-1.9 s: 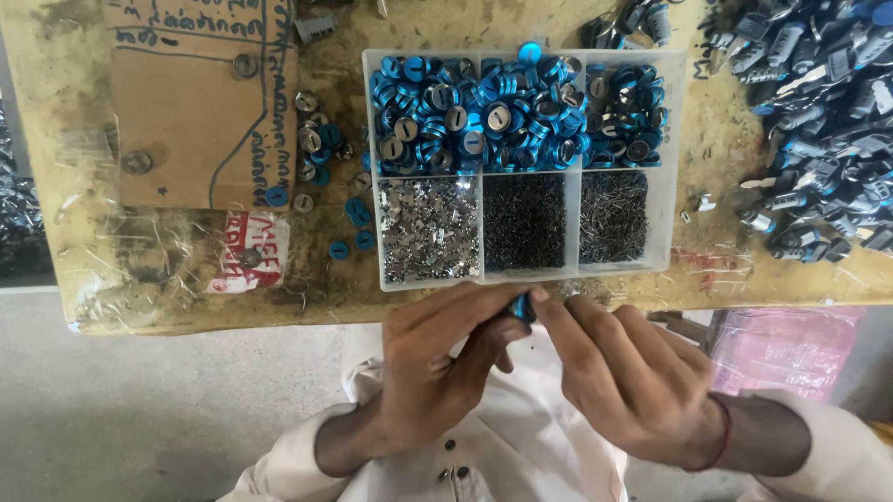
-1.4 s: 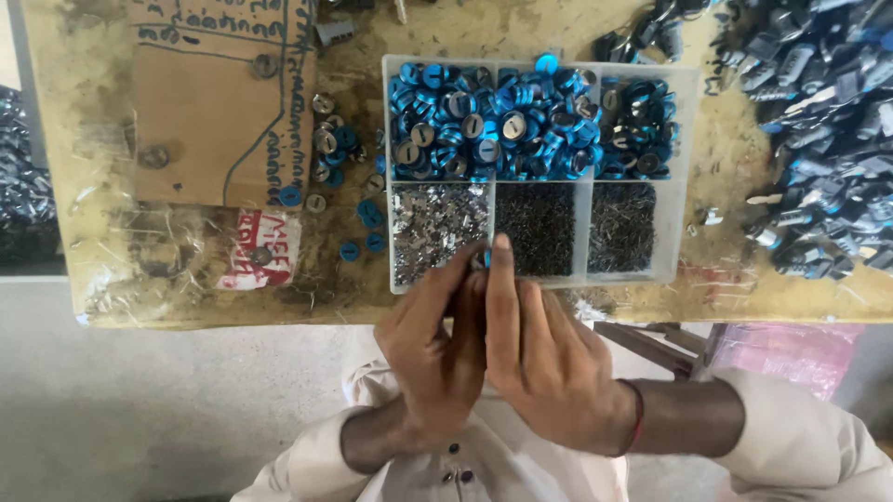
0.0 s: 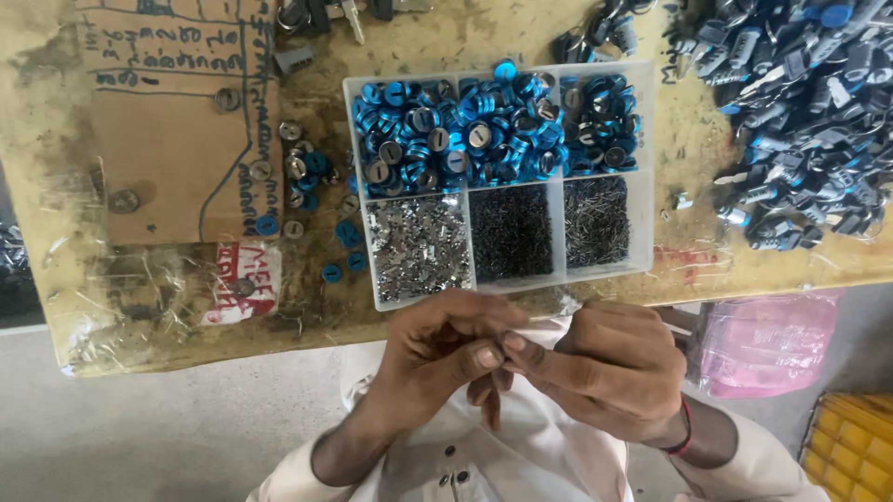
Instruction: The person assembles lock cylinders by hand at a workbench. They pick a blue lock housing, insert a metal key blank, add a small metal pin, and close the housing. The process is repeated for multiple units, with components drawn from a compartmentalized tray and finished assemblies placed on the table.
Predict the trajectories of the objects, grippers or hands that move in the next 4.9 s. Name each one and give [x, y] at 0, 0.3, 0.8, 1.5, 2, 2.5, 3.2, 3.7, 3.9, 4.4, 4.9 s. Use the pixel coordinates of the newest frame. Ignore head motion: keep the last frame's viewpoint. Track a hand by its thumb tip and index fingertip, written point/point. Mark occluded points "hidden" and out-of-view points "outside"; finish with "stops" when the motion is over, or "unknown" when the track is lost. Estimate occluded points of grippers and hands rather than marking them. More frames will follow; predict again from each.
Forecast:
grey metal lock cylinder: [500, 354] [515, 354] [499, 352] [516, 358] [520, 341] [497, 337] [505, 342] [511, 345] [514, 346] hidden hidden
blue lock cap: hidden hidden hidden [645, 232] [535, 340] [511, 337] [519, 341] [525, 343] [527, 344] hidden hidden
black-headed keys on a ring: hidden hidden hidden [710, 236] [592, 317] [578, 325] hidden hidden hidden hidden hidden
left hand: [491, 349]/[512, 327] [498, 345]/[515, 333] [480, 341]/[498, 336] [496, 346]/[516, 344] [503, 345]/[517, 339] [499, 345]/[513, 324] [520, 361]/[538, 343] [519, 364]/[523, 348] [505, 344]/[496, 328] [489, 324]/[506, 272] [512, 339]/[530, 301]
right hand: [513, 356]/[521, 344] [549, 360]/[562, 348] [658, 156]/[641, 144] [657, 227]/[643, 220] [541, 336]/[540, 326] [544, 329]/[543, 293] [506, 370]/[526, 348] [500, 394]/[512, 312] [506, 374]/[511, 298] [740, 130]/[790, 32] [730, 68]/[727, 40]

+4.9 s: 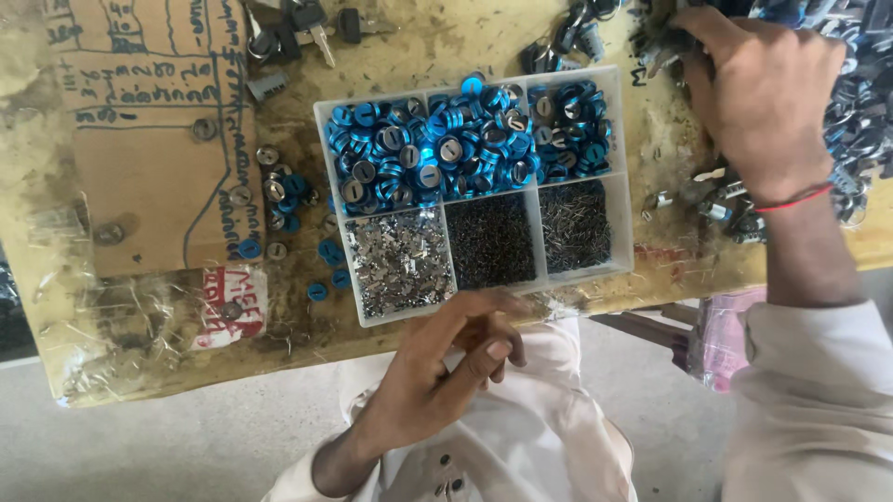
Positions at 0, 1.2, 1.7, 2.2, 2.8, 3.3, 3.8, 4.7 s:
grey metal lock cylinder: hidden [528, 320] [523, 344] [520, 352] [497, 349] [484, 354] [494, 359] [501, 353]
black-headed keys on a ring: hidden [577, 318] [589, 339] [584, 365] [544, 359] [519, 365] [527, 361] [543, 354]
blue lock cap: hidden [542, 319] [537, 343] [531, 348] [523, 354] [502, 360] [512, 361] [520, 355]
left hand: [501, 346]/[516, 307] [531, 345]/[521, 309] [520, 354]/[510, 329] [507, 368]/[499, 354] [496, 363]/[484, 315] [492, 365]/[493, 338] [495, 366]/[497, 356] [501, 363]/[510, 336]
right hand: [702, 65]/[696, 39] [570, 354]/[557, 294] [554, 354]/[549, 314] [541, 371]/[543, 338] [519, 364]/[531, 322] [531, 375]/[511, 331] stops

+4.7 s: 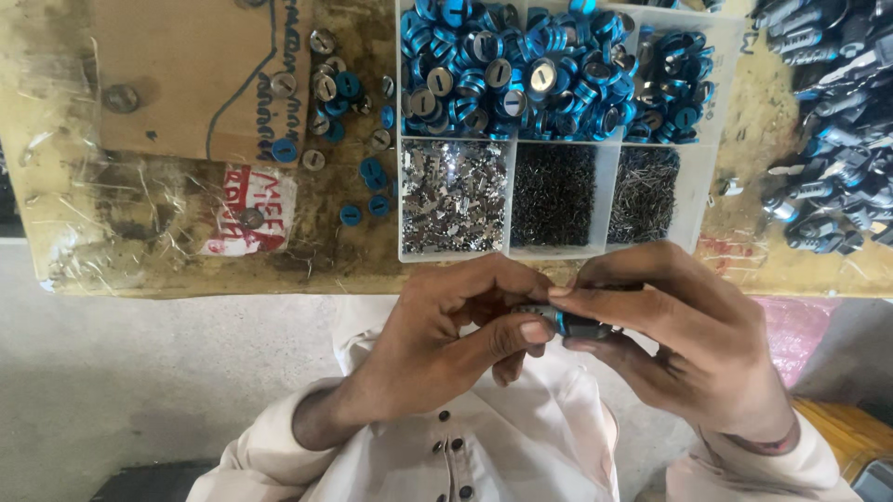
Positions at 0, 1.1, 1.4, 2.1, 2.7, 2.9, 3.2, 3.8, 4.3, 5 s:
grey metal lock cylinder: [540, 318] [548, 351] [538, 350] [536, 363] [537, 364] [534, 377] [461, 328] [498, 309] [518, 323] [525, 316]
black-headed keys on a ring: [589, 328] [594, 361] hidden hidden hidden hidden [742, 399] [713, 283] [648, 356] [634, 352]
blue lock cap: [561, 323] [575, 355] [555, 352] [555, 365] [552, 366] [555, 379] [485, 328] [501, 295] [523, 311] [525, 295]
left hand: [538, 329]/[550, 303] [556, 365]/[571, 326] [545, 367]/[558, 336] [544, 385]/[559, 340] [545, 391]/[559, 347] [543, 405]/[557, 361] [504, 358]/[517, 321] [465, 300]/[509, 305] [487, 309]/[513, 304] [494, 306]/[519, 300]
right hand: [563, 346]/[569, 299] [626, 372]/[599, 339] [610, 397]/[575, 343] [614, 427]/[575, 368] [616, 431]/[573, 357] [597, 426]/[564, 382] [647, 404]/[631, 361] [719, 289]/[695, 299] [548, 335]/[525, 285] [547, 305]/[542, 275]

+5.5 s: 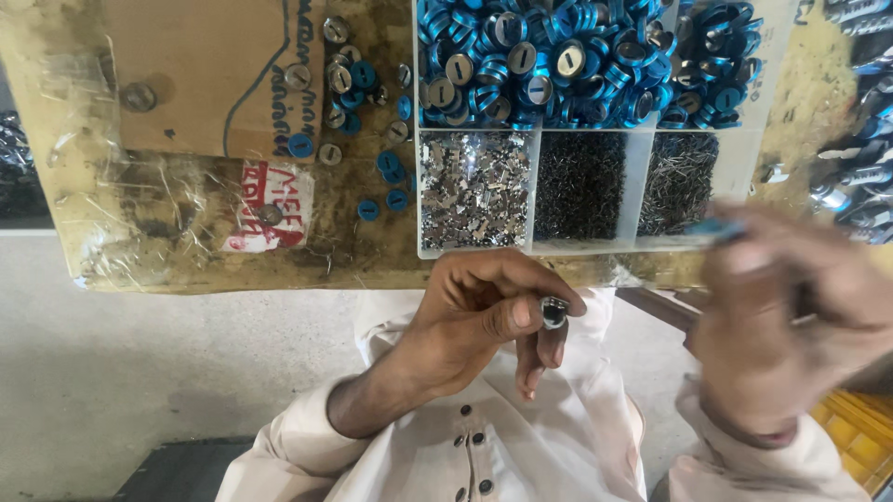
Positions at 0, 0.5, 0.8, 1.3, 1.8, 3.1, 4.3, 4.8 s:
grey metal lock cylinder: [554, 312] [563, 319] [578, 327] [560, 325] [559, 322] [567, 332] [559, 317] [559, 319]
black-headed keys on a ring: [755, 252] [812, 188] [704, 380] [693, 374] [694, 389] [673, 343] [692, 356] [687, 338]
blue lock cap: [717, 227] [767, 177] [797, 145] stops
left hand: [528, 305]/[561, 311] [541, 315]/[576, 306] [556, 322]/[588, 311] [544, 322]/[567, 312] [546, 323]/[571, 309] [548, 334]/[561, 319] [537, 318]/[555, 307] [536, 317]/[552, 314]
right hand: [741, 264]/[732, 236] [793, 167]/[787, 154] [631, 328]/[648, 297] [594, 335]/[598, 303] [596, 344]/[593, 305] [596, 341]/[589, 299] [591, 325]/[593, 287] [589, 316]/[587, 283]

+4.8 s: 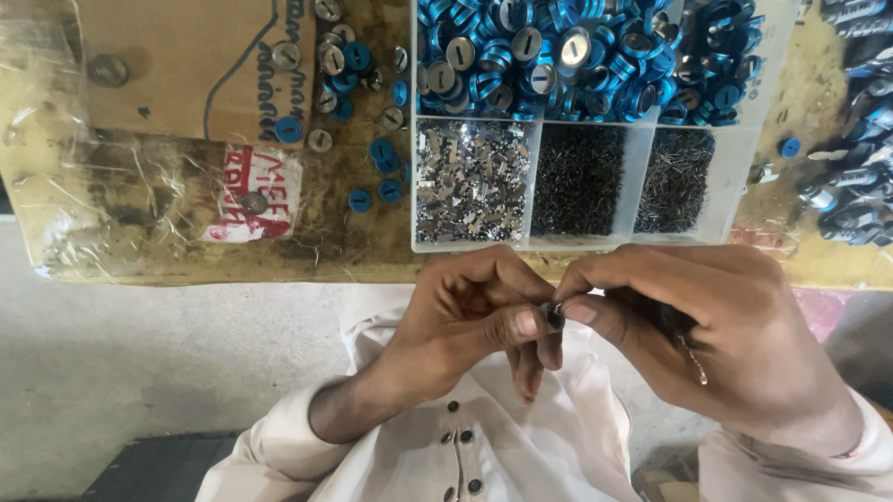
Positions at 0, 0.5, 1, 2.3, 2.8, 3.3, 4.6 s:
grey metal lock cylinder: [553, 317] [547, 316] [549, 329] [538, 329] [523, 299] [533, 340] [547, 358]
black-headed keys on a ring: [679, 337] [668, 339] [673, 357] [654, 389] [602, 430] [656, 334] [831, 166]
left hand: [529, 314]/[545, 311] [527, 311]/[536, 309] [530, 331]/[536, 322] [523, 331]/[525, 319] [505, 305]/[517, 277] [508, 327]/[531, 321] [525, 342]/[550, 343]
right hand: [582, 314]/[581, 281] [573, 317]/[574, 279] [581, 334]/[576, 300] [561, 336]/[572, 303] [550, 314]/[547, 288] [608, 320]/[627, 298] [791, 153]/[812, 136]

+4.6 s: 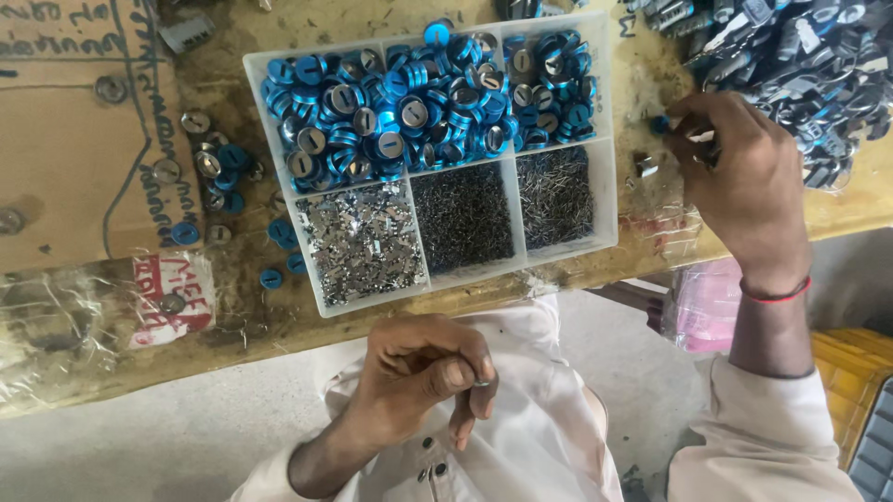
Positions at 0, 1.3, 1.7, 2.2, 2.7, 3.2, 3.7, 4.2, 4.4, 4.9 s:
grey metal lock cylinder: [481, 381] hidden hidden [489, 380] [487, 372] [482, 360] [487, 347] [481, 350] [485, 359] [478, 333]
black-headed keys on a ring: [705, 142] [504, 280] [565, 186] [620, 100] [607, 109] [638, 282] [580, 305] [559, 304] [566, 304] [578, 285]
blue lock cap: [660, 124] [418, 288] hidden hidden hidden hidden hidden hidden hidden hidden
blue lock cap: hidden hidden hidden hidden hidden [557, 284] [505, 338] [493, 345] [497, 357] [487, 327]
left hand: [457, 370]/[484, 365] [510, 426]/[524, 428] [482, 408]/[498, 407] [467, 370]/[493, 364] [465, 359]/[488, 353] [464, 346]/[490, 356] [462, 354]/[489, 355] [461, 356]/[478, 349] [477, 353]/[483, 320] [477, 331]/[495, 313]
right hand: [671, 138]/[681, 120] [449, 286]/[417, 245] [633, 66]/[634, 33] [595, 114]/[595, 96] [587, 111]/[593, 95] [570, 280]/[567, 264] [520, 341]/[505, 320] [506, 342]/[498, 335] [509, 355]/[511, 339] [515, 337]/[531, 259]

